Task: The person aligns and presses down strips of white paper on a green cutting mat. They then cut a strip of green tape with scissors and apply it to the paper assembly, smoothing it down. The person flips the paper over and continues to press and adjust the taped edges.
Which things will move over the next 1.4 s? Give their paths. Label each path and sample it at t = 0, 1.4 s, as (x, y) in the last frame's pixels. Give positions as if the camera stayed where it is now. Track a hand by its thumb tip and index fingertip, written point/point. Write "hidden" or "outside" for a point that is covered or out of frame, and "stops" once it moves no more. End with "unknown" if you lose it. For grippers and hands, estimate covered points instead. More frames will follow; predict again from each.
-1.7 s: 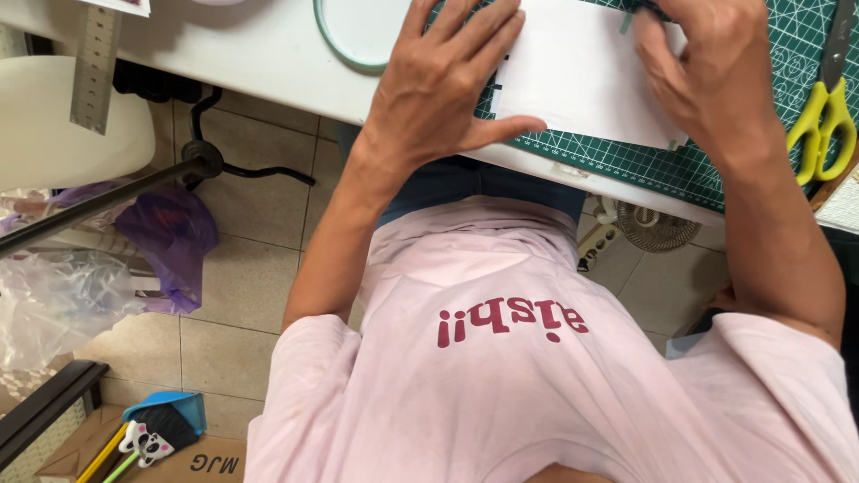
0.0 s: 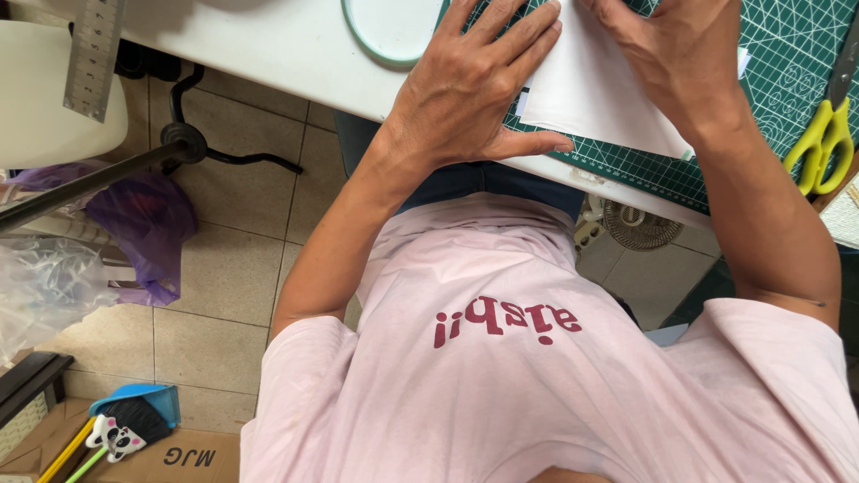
right hand: (604, 1)/outside (600, 30)/(592, 21)

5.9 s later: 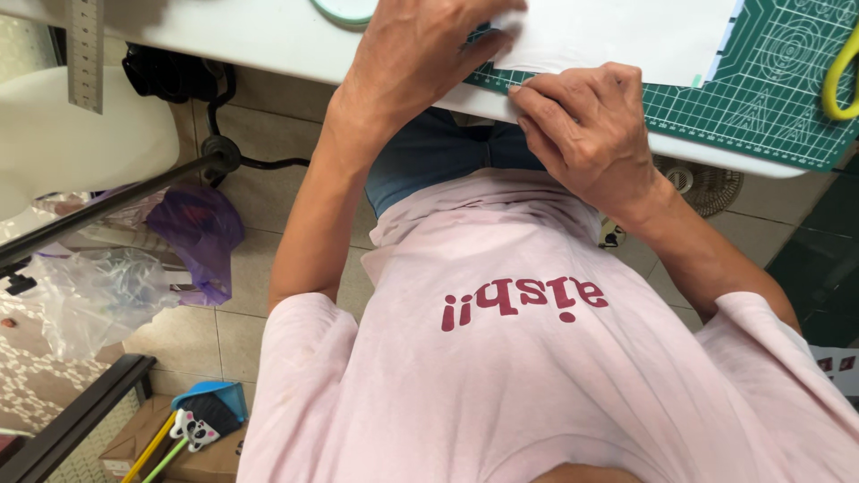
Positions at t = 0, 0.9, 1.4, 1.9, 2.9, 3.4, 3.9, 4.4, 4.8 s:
left hand: (496, 40)/(497, 8) (494, 56)/(492, 41) (500, 61)/(494, 49) (505, 68)/(498, 53) (499, 68)/(504, 49) (507, 77)/(503, 53) (510, 79)/(504, 54) (507, 76)/(503, 37) (499, 73)/(504, 29)
right hand: (528, 115)/(524, 100) (511, 111)/(510, 99) (514, 80)/(516, 74) (516, 71)/(519, 68) (517, 66)/(524, 69) (518, 68)/(523, 69) (519, 70)/(522, 67) (516, 62)/(534, 55) (533, 98)/(511, 75)

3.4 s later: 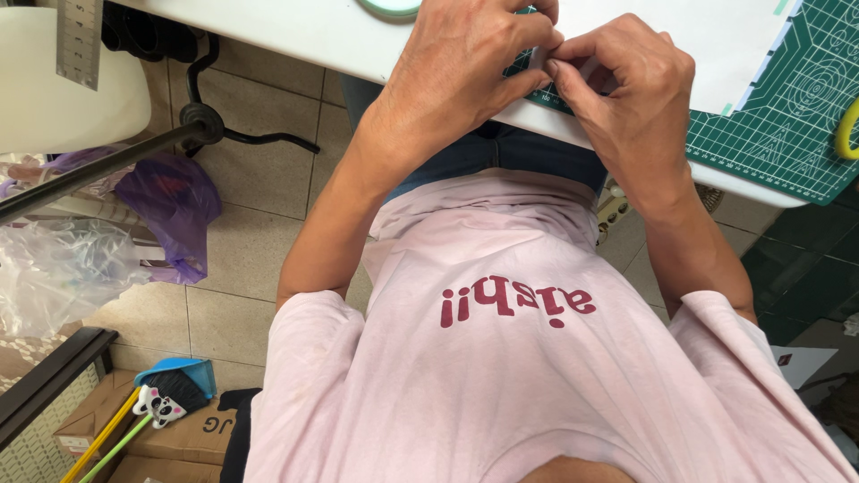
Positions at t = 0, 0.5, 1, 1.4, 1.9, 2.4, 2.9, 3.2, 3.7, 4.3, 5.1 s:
white paper stack with green tape tabs: (667, 26) (668, 29) (663, 27) (659, 29) (643, 41) (639, 36) (629, 24) stops
left hand: (546, 73)/(546, 47) (550, 75)/(549, 48) (546, 71)/(553, 29) (537, 68)/(554, 21) (518, 80)/(538, 31) (528, 75)/(548, 28) (549, 88)/(544, 51) (595, 151)/(595, 67) (599, 175)/(598, 71) (592, 180)/(591, 71) unknown
right hand: (557, 64)/(563, 65) (558, 66)/(563, 63) (554, 57)/(577, 52) (567, 97)/(550, 71) (571, 137)/(567, 103) (680, 145)/(702, 111) (695, 137)/(717, 110) (630, 138)/(640, 107) (613, 137)/(613, 103) (611, 105)/(625, 94) (623, 87)/(631, 79)

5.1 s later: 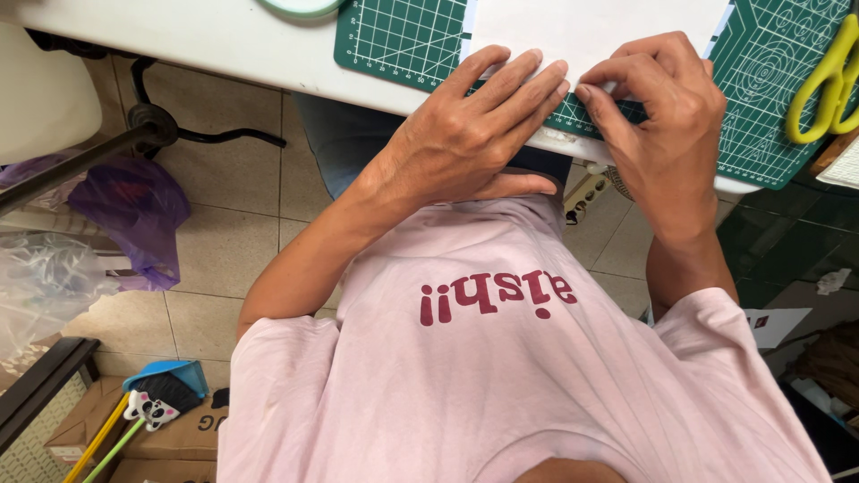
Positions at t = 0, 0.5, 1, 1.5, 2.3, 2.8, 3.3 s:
right hand: (587, 92)/(594, 85) (586, 86)/(592, 81) (576, 86)/(605, 68) (585, 75)/(608, 61) (649, 131)/(665, 91) (681, 93)/(683, 69) (658, 60)/(686, 23)

